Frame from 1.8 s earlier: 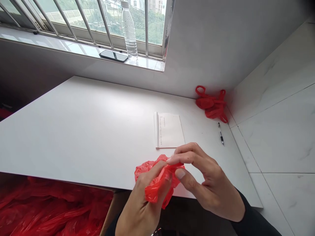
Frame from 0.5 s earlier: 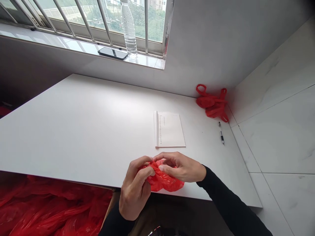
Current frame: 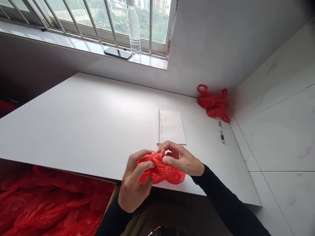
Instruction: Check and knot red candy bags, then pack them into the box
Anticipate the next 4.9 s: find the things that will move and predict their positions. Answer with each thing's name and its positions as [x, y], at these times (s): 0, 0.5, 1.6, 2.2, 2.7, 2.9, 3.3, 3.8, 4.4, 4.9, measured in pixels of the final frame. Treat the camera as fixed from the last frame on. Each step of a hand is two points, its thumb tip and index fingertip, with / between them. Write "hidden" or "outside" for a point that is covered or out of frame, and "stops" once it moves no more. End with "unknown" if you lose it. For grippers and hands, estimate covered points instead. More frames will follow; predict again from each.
red plastic candy bag: [161, 170] [155, 171] outside hidden hidden hidden hidden hidden hidden hidden
red plastic candy bag: [218, 112] [218, 112] [218, 112] [218, 112] [218, 112] [218, 112] [204, 123] [209, 138] [218, 154] [213, 166]
red plastic candy bag: [209, 101] [209, 101] [209, 101] [209, 101] [209, 101] [209, 101] [196, 111] [197, 128] [201, 137] [199, 142]
knotted red plastic candy bag: hidden hidden [141, 91] [141, 91] [141, 91] [141, 91] [141, 91] [184, 93] [193, 104] [193, 104]
knotted red plastic candy bag: hidden hidden [161, 94] [161, 94] [161, 94] [161, 94] [161, 94] [200, 98] [214, 109] [214, 109]
knotted red plastic candy bag: hidden hidden [174, 105] [174, 105] [174, 105] [174, 105] [174, 105] [213, 105] [231, 120] [231, 120]
left hand: [151, 168]/[154, 168] [127, 177]/[133, 166] outside unknown
right hand: [162, 160]/[163, 158] [182, 147]/[183, 148] [180, 167]/[180, 160] [178, 159]/[179, 156] [214, 105]/[217, 104] [208, 100]/[217, 97] [202, 117]/[203, 116] [208, 134]/[208, 132] [223, 144]/[233, 133] [225, 156]/[232, 148]

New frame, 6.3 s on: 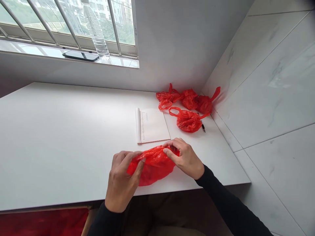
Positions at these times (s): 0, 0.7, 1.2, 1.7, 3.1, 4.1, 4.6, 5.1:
red plastic candy bag: [153, 167] [148, 163] [145, 171] [146, 169] [143, 177] [142, 176] [142, 174] [135, 174]
left hand: [142, 159]/[141, 152] [122, 158]/[118, 156] [120, 170]/[117, 169] unknown
right hand: [166, 148]/[165, 146] [188, 142]/[190, 139] [167, 164]/[163, 161] [151, 191]/[156, 193] [148, 176]/[146, 171] [150, 177]/[145, 175] [150, 182]/[140, 170] [160, 171]/[152, 167]

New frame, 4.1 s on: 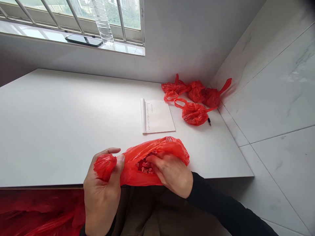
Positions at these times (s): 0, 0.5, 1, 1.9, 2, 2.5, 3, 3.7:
red plastic candy bag: [149, 163] [149, 162] [145, 160] [155, 161] [154, 161] [158, 160] [165, 160] [164, 178]
right hand: [155, 165]/[150, 164] [155, 170]/[145, 159] [165, 161]/[157, 156] [176, 158]/[174, 164] [175, 162]/[175, 168] [181, 148]/[177, 140] [212, 128]/[209, 130] [169, 144]/[164, 126]

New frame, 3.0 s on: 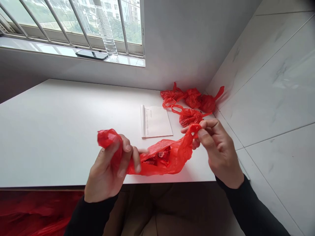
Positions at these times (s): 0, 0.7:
red plastic candy bag: [158, 159] [157, 173]
left hand: [122, 135]/[131, 151] [160, 142]/[161, 163]
right hand: [198, 131]/[197, 133] [162, 145]/[159, 130]

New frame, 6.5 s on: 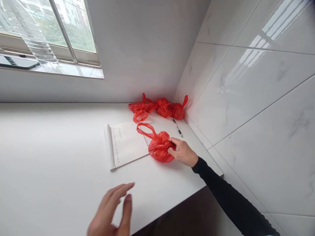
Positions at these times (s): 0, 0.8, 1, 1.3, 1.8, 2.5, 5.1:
red plastic candy bag: [161, 147] [165, 188] [165, 186] [164, 186] [158, 176] [149, 180] hidden
left hand: [130, 196]/[131, 182] [160, 183]/[162, 179] [153, 182]/[153, 181] [154, 182]/[151, 186] [148, 180]/[139, 162] [121, 176]/[119, 176] unknown
right hand: [170, 149]/[166, 147] [170, 175]/[167, 174] [173, 168]/[171, 168] [167, 176]/[164, 166] [173, 164]/[169, 158] [180, 153]/[177, 157] unknown

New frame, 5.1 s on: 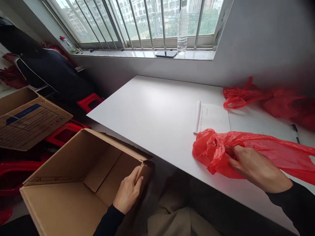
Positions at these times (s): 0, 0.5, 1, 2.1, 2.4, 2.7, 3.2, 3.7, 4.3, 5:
red plastic candy bag: hidden [227, 144] [242, 145] [223, 147] [231, 143] [232, 139] [260, 146] [272, 178] [251, 169] [244, 165]
empty brown cardboard box: [86, 184] [170, 143] stops

